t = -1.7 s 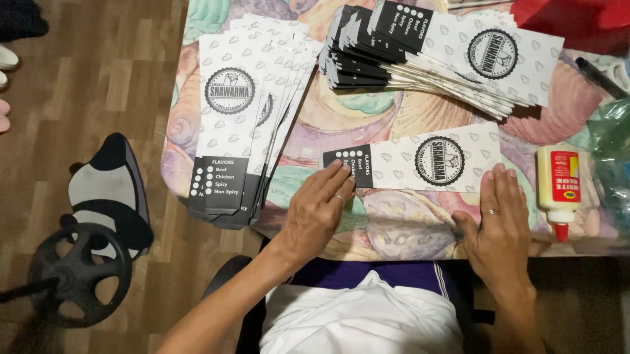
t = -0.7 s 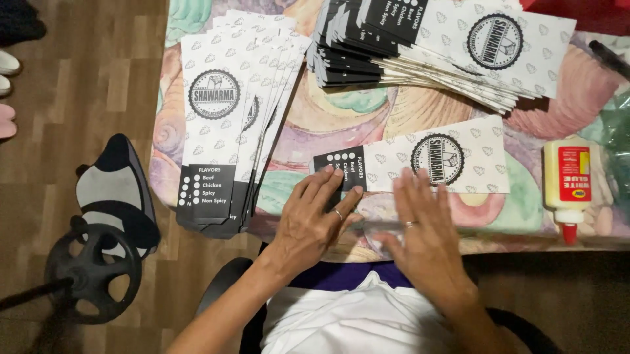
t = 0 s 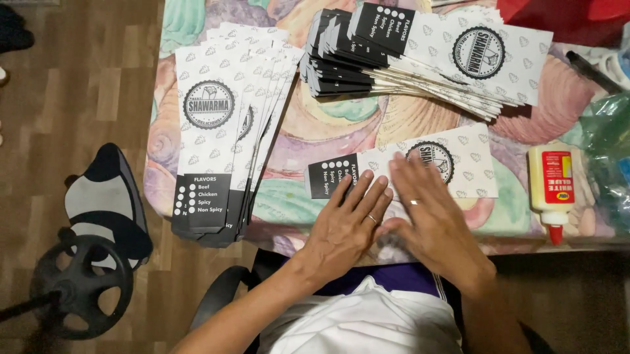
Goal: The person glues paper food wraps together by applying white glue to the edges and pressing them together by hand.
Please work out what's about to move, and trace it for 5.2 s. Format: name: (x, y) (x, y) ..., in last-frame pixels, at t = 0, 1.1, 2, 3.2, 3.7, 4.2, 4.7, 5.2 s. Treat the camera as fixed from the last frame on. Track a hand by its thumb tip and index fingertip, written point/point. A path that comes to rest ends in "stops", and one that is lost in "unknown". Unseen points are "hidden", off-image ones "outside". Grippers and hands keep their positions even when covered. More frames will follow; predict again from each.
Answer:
white glue bottle: (552, 187) (552, 187) (552, 187) (557, 186) (534, 203) (559, 199) (543, 200) (411, 182)
shawarma paper wrap: (404, 167) (405, 167) (407, 189) (228, 134) stops
shawarma paper wrap: (454, 46) (454, 46) (442, 61) (403, 165) (414, 164) (416, 166) (419, 164) (414, 158)
left hand: (387, 226)/(391, 191) (376, 209)/(361, 161) (377, 225)/(393, 198) (365, 193)/(375, 174) (356, 174)/(354, 170) (360, 159)/(354, 166) (363, 157)/(355, 166) (366, 152)/(354, 156)
right hand: (391, 221)/(399, 162) (440, 163)/(475, 125) (481, 97)/(465, 79) (538, 188)/(583, 168) (515, 204)/(571, 192) (540, 195)/(591, 188) (525, 198)/(582, 185) (389, 190)/(420, 177)

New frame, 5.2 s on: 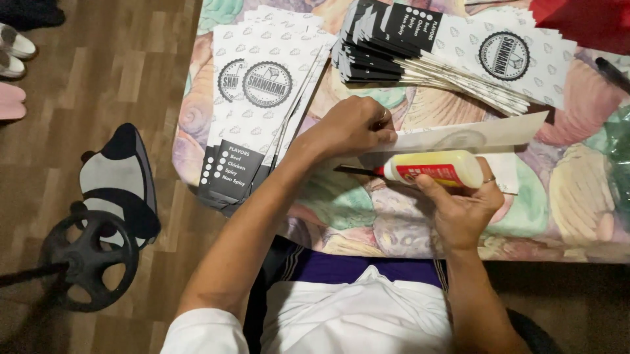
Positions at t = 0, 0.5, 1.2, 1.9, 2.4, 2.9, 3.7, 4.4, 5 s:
white glue bottle: (433, 169) (434, 159) (583, 180) stops
shawarma paper wrap: (438, 148) (439, 139) (431, 153) (432, 153) (432, 152) (430, 156) (432, 154) (432, 155) (430, 179)
left hand: (391, 138)/(378, 142) (397, 141)/(379, 146) (394, 166)/(400, 155) (374, 178)/(374, 170) (390, 195)/(391, 173) (391, 194)/(392, 174) (432, 163)/(432, 125) (339, 174)/(352, 127) (417, 217)/(424, 170)
right hand: (411, 176)/(443, 166) (422, 165)/(448, 154) (490, 175)/(493, 167) (455, 180)/(454, 178) (467, 183)/(473, 168) (464, 208)/(504, 171) (486, 148)/(514, 115) (515, 178)/(518, 147) (487, 99)/(505, 60)

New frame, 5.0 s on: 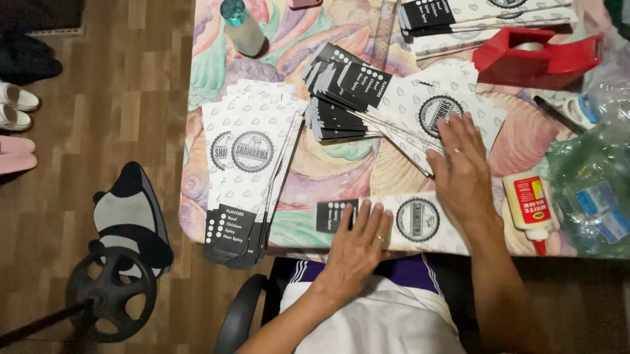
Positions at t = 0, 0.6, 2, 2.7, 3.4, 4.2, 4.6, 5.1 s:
white glue bottle: (530, 206) (530, 206) (535, 214) (521, 228) (454, 228) (417, 220) (534, 206) (531, 208)
shawarma paper wrap: (397, 218) (234, 171) (238, 178) stops
shawarma paper wrap: (423, 106) (390, 162) (396, 200) (401, 200) (403, 197) (402, 192) (394, 198) (393, 199)
left hand: (388, 252)/(389, 213) (226, 197)/(208, 188) (379, 221)/(378, 211) (365, 195)/(359, 199) (365, 190)/(359, 201) (367, 200)/(364, 201) (371, 229)/(365, 221) (347, 229)/(352, 224)
right hand: (433, 154)/(442, 123) (415, 180)/(405, 179) (525, 227)/(554, 214) (512, 229)/(538, 230) (450, 231)/(470, 228) (420, 228)/(434, 222) (531, 202)/(556, 191) (438, 220)/(437, 217)

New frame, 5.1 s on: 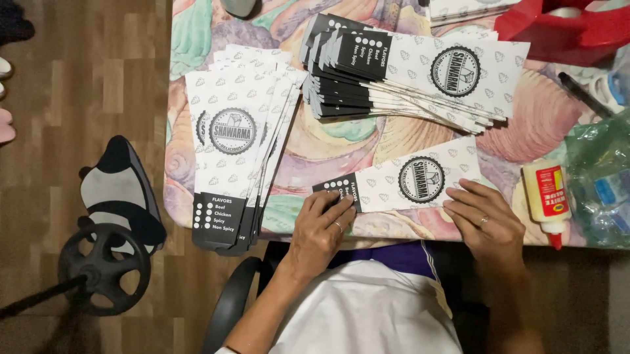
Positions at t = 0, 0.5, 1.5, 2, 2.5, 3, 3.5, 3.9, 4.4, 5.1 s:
white glue bottle: (547, 197) (547, 197) (547, 197) (547, 197) (547, 197) (547, 197) (547, 197) (547, 197) (553, 200) (513, 212)
shawarma paper wrap: (400, 183) (400, 182) (404, 181) (401, 183) (398, 184) (391, 223) (224, 160) (218, 163) stops
shawarma paper wrap: (430, 66) (430, 66) (430, 66) (430, 66) (430, 66) (430, 66) (414, 112) (403, 182) (402, 180) (408, 179)
left hand: (348, 214)/(354, 209) (351, 214)/(355, 209) (363, 223)/(365, 208) (421, 200)/(420, 173) (361, 225)/(299, 181) (369, 239)/(375, 214) (209, 183)/(182, 168) (370, 206)/(363, 188) (372, 200)/(373, 189) (353, 176)/(354, 181)
right hand: (447, 206)/(447, 203) (450, 198)/(448, 196) (372, 220)/(377, 179) (431, 172)/(459, 132) (430, 171)/(459, 132) (466, 152)/(474, 138) (450, 132)/(442, 127) (481, 201)/(495, 182) (540, 209)/(576, 197) (512, 216)/(542, 212)

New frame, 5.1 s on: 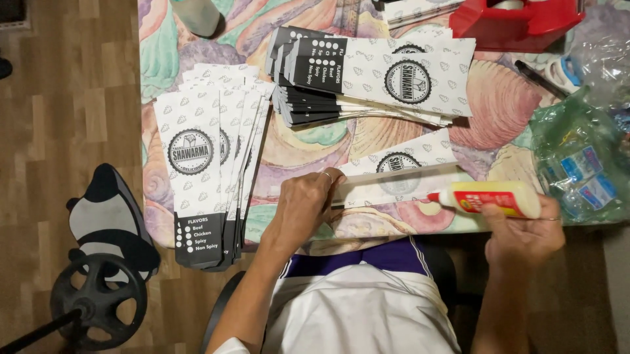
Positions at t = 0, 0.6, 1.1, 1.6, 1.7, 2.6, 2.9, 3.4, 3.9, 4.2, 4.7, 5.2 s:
white glue bottle: (489, 199) (498, 201) (394, 201) (376, 194) (432, 188) (510, 190) stops
left hand: (330, 179)/(332, 184) (338, 176)/(330, 183) (335, 170)/(335, 171) (337, 171)/(335, 175) (343, 186)/(339, 182) (312, 215)/(321, 209) (312, 214)/(321, 208) (345, 230)/(347, 208) (349, 233)/(349, 210) (348, 226)/(349, 211) (388, 192)/(374, 164) (311, 211)/(295, 182)
right hand: (490, 202)/(517, 195) (498, 204)/(527, 202) (395, 209)/(417, 199) (384, 203)/(403, 188) (441, 194)/(460, 182) (426, 201)/(422, 196) (426, 198)/(423, 194) (388, 219)/(383, 200) (351, 202)/(341, 172) (421, 188)/(424, 150) (425, 187)/(428, 148) (414, 189)/(432, 148)

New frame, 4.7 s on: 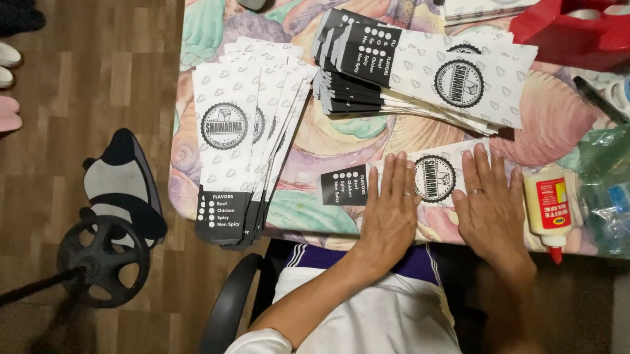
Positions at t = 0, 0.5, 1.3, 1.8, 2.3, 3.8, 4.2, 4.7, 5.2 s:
white glue bottle: (549, 208) (549, 208) (549, 208) (549, 208) (549, 208) (532, 223) (560, 229) (445, 203) (376, 184)
shawarma paper wrap: (409, 180) (409, 181) (410, 182) (403, 220) (235, 145) stops
shawarma paper wrap: (434, 73) (434, 73) (434, 73) (440, 72) (413, 173) (423, 172) (425, 172) (426, 165) (423, 158)
left hand: (420, 193)/(411, 162) (338, 201)/(327, 169) (374, 213)/(366, 172) (369, 250)/(387, 225) (217, 167)/(195, 149) (360, 164)/(358, 166) (361, 162)/(357, 165) (364, 157)/(358, 163) (363, 151)/(357, 158)
right hand: (458, 194)/(468, 154) (447, 194)/(474, 154) (467, 162)/(494, 144) (456, 112)/(465, 82) (435, 194)/(432, 187) (523, 221)/(549, 221) (548, 224)/(584, 229) (435, 210)/(462, 203) (367, 193)/(390, 181)

